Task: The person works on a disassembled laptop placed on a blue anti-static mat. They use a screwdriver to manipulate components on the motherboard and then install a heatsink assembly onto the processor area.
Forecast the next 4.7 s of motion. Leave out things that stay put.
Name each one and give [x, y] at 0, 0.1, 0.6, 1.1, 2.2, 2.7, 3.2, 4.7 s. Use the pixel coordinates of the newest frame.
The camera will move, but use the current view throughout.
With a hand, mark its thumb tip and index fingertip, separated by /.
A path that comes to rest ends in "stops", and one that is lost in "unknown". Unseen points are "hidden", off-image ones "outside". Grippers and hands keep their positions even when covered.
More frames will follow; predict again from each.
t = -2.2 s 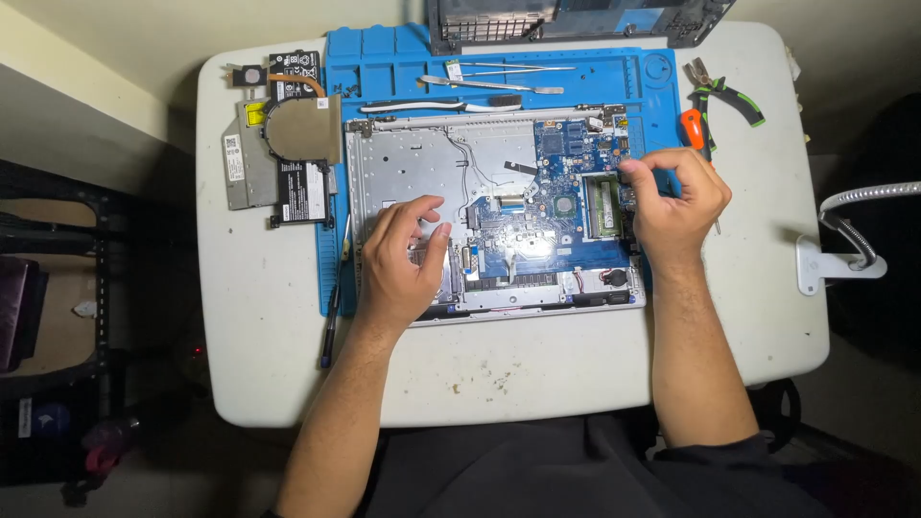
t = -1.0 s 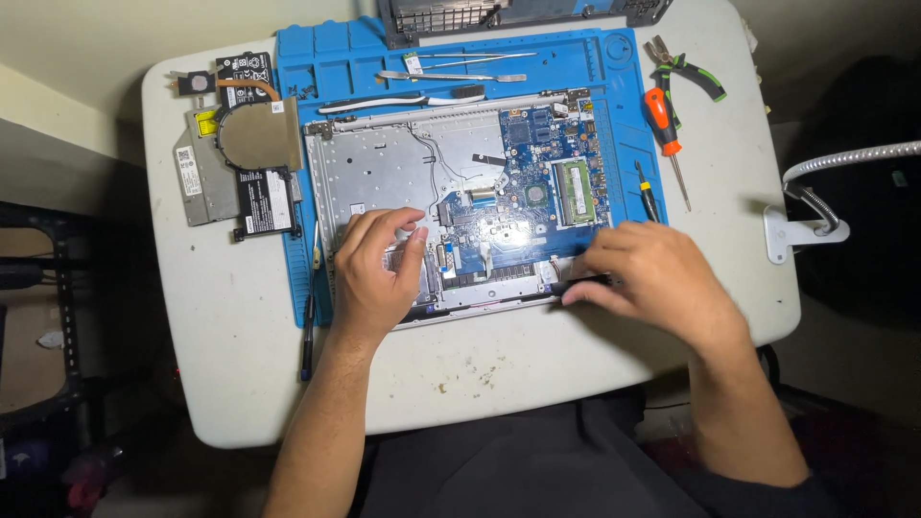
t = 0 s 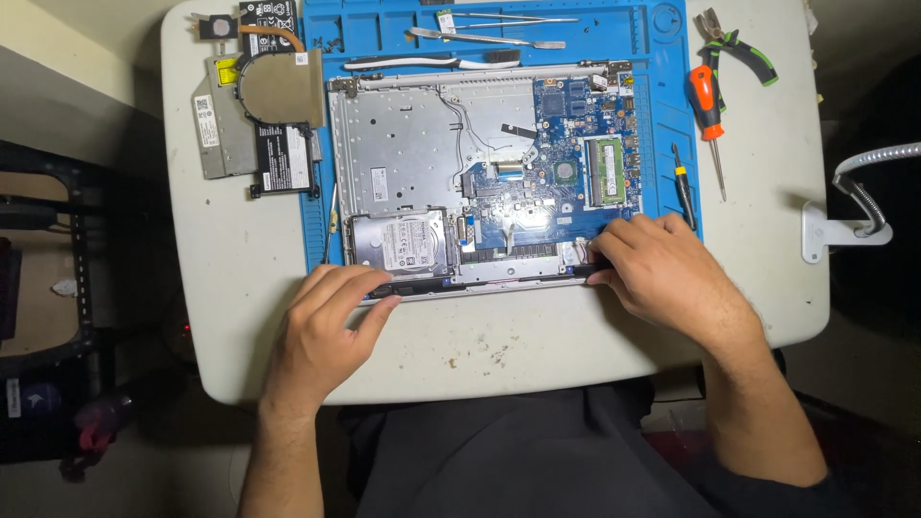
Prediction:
black laptop speaker with blue grommets: [406, 288] [406, 288] [407, 286] [399, 288] [399, 291] [398, 291] [402, 289] [403, 149]
black laptop speaker with long tapered arm: [593, 268] [595, 268] [593, 267] [594, 266] [593, 267] [594, 265] [594, 264] [579, 119]
left hand: [396, 295]/[393, 280] [397, 299]/[394, 285] [398, 304]/[395, 295] [387, 308]/[369, 287] [369, 323]/[364, 299] [395, 310]/[360, 303] [398, 302]/[378, 282] [388, 163]/[372, 147]
right hand: [593, 281]/[607, 257] [593, 284]/[608, 260] [595, 283]/[608, 265] [609, 260]/[610, 265] [602, 276]/[603, 268] [599, 281]/[604, 270] [598, 281]/[604, 268] [594, 127]/[597, 106]

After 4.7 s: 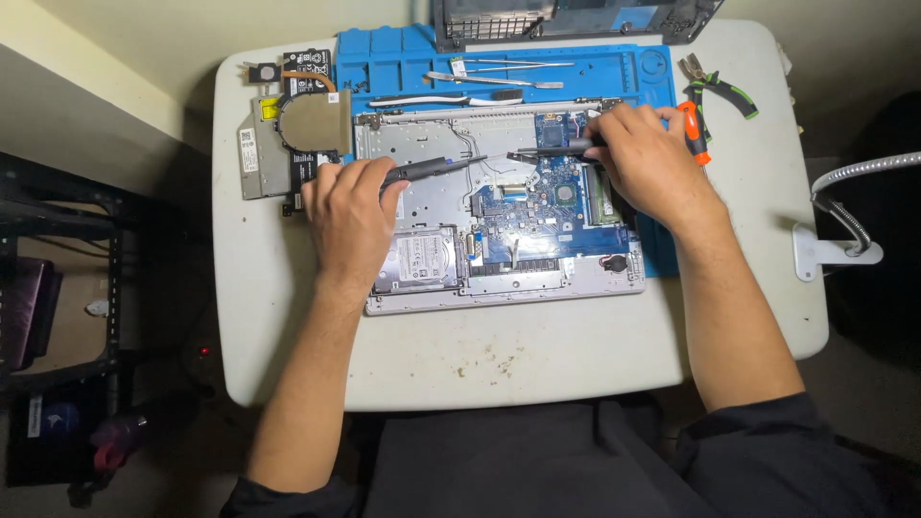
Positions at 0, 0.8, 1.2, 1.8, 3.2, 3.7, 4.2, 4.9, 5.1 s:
black and white toothbrush: [446, 99] [446, 99] [456, 99] [472, 83] [527, 310] [535, 302] [555, 283] [578, 277] [573, 291]
black laptop speaker with long tapered arm: [578, 147] [594, 145] stops
left hand: [407, 183]/[393, 169] [351, 283]/[335, 271] [416, 142]/[427, 116] [440, 87]/[454, 82] [496, 319]/[539, 303] [507, 311]/[546, 295] [528, 288]/[567, 275] [560, 285]/[590, 273] [557, 295]/[587, 285]
right hand: [592, 153]/[594, 134] [631, 141]/[634, 127] [643, 140]/[641, 125] [635, 141]/[631, 131] [628, 143]/[630, 133] [628, 146]/[631, 132] [630, 145]/[634, 133] stops

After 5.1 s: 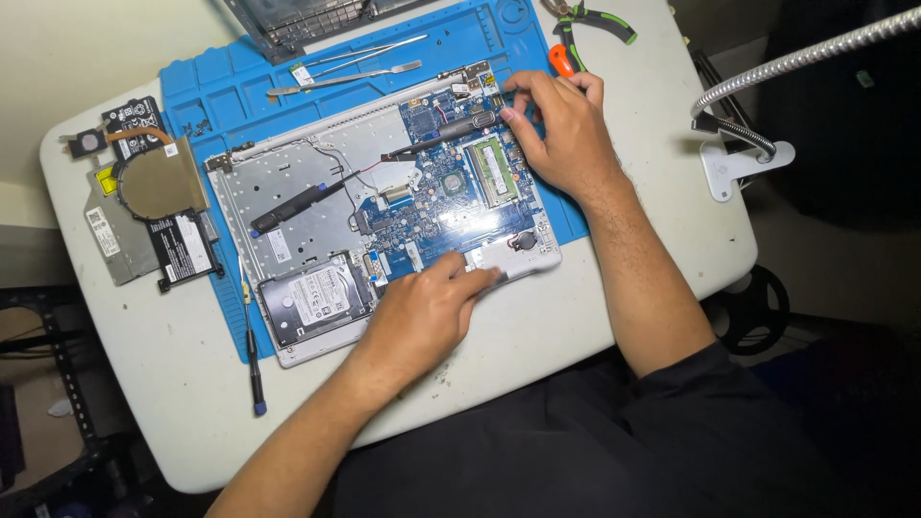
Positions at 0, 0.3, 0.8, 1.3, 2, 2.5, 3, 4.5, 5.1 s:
black and white toothbrush: [489, 281] [489, 302] [435, 308] [410, 314] [405, 319] [372, 331] [428, 294] [418, 288] [451, 295]
left hand: [470, 293]/[498, 274] [472, 315]/[499, 295] [397, 330]/[438, 298] [362, 331]/[412, 300] [355, 339]/[407, 310] [323, 354]/[377, 320] [386, 313]/[434, 282] [396, 293]/[442, 270] [419, 310]/[461, 285]
right hand: [506, 110]/[506, 95] [502, 111]/[504, 95] [498, 117]/[500, 99] [498, 118]/[499, 103] [493, 121]/[493, 104] [488, 123]/[490, 108] [494, 120]/[493, 104] [490, 124]/[491, 105] [488, 125]/[489, 107]

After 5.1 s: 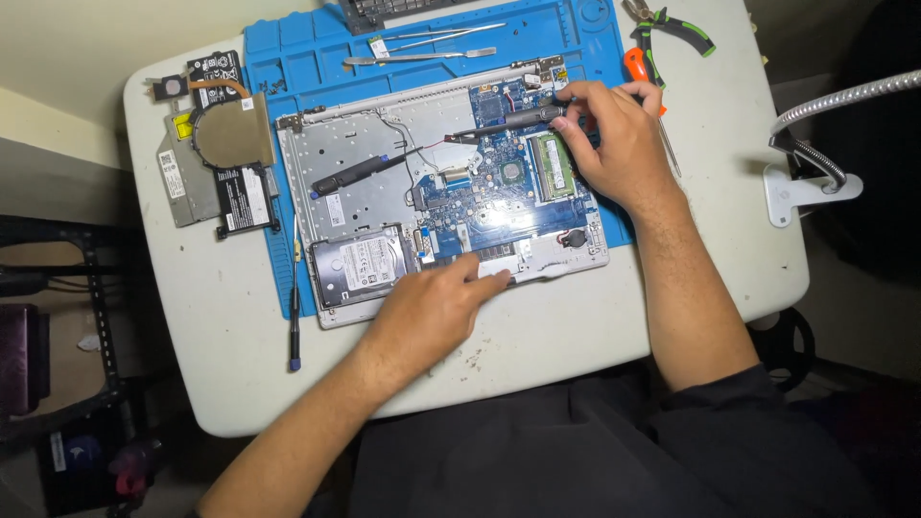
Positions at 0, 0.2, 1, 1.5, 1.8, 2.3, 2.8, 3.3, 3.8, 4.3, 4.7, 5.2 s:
black and white toothbrush: [495, 282] [445, 297] [256, 347] [302, 326] [340, 322] [341, 325] [334, 332] [356, 317] [351, 321] [316, 325] [281, 334] [234, 352]
left hand: [462, 293]/[506, 274] [430, 296]/[461, 281] [263, 350]/[241, 355] [309, 326]/[285, 336] [349, 324]/[321, 334] [346, 327]/[321, 338] [338, 332]/[315, 345] [356, 321]/[330, 332] [347, 325]/[324, 338] [319, 329]/[303, 335] [288, 341]/[268, 345] [235, 363]/[223, 369]

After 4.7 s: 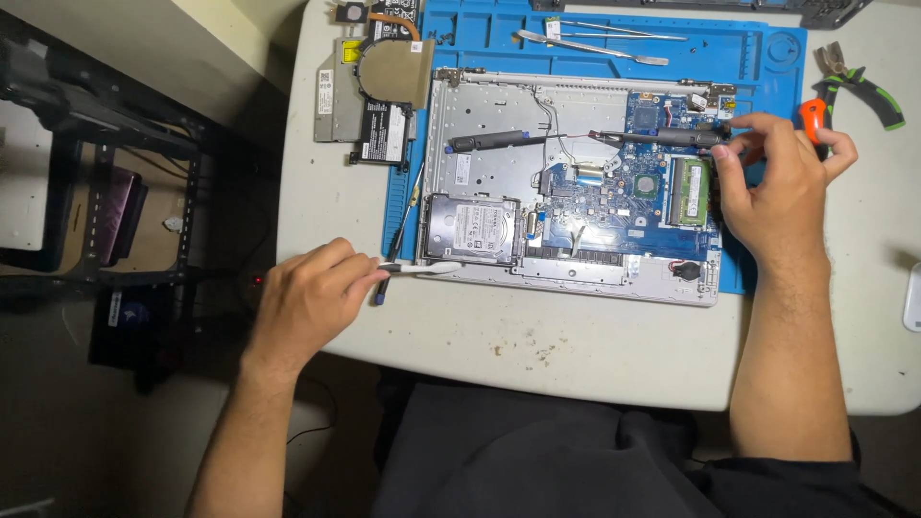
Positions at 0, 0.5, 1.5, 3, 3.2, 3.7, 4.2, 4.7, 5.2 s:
black and white toothbrush: [381, 268] [343, 269] [404, 287] [405, 235] [419, 194] [415, 180] [411, 158] [400, 264] [453, 265]
left hand: [386, 276]/[368, 273] [341, 279]/[328, 281] [404, 316]/[407, 277] [399, 266]/[402, 232] [407, 237]/[416, 195] [414, 235]/[413, 178] [403, 212]/[409, 153] [394, 298]/[402, 261] [421, 287]/[453, 260]

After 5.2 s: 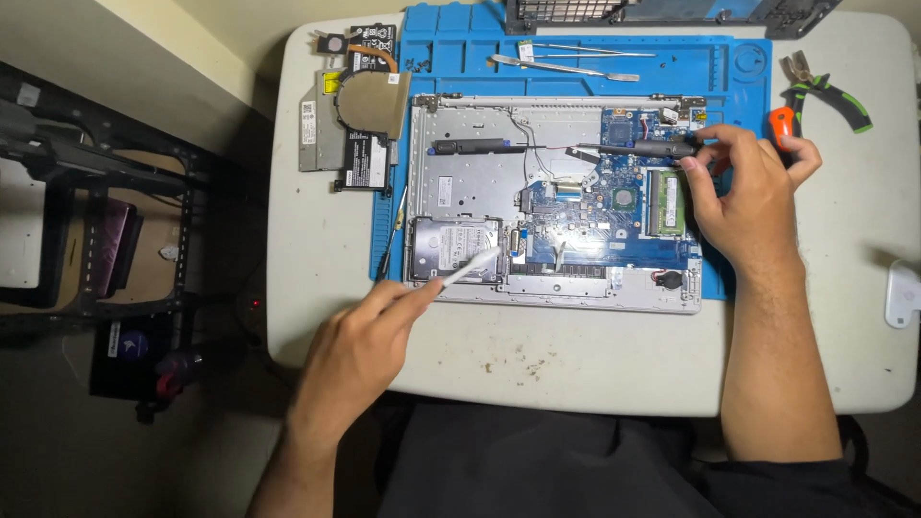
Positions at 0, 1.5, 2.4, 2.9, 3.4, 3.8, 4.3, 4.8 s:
black and white toothbrush: [436, 288] [523, 300] [604, 312] [596, 310] [480, 109] [505, 85] stops
left hand: [406, 310]/[436, 283] [491, 302]/[538, 297] [561, 319]/[613, 306] [559, 318]/[604, 307] [450, 120]/[472, 106] [480, 82]/[497, 79] [488, 131]/[496, 113] [477, 151]/[483, 136]
right hand: [690, 157]/[703, 141] [687, 158]/[698, 143] [700, 156]/[710, 140] [698, 155]/[709, 139] [694, 153]/[706, 136] [694, 156]/[705, 138] [694, 154]/[703, 138] [673, 155]/[680, 136]

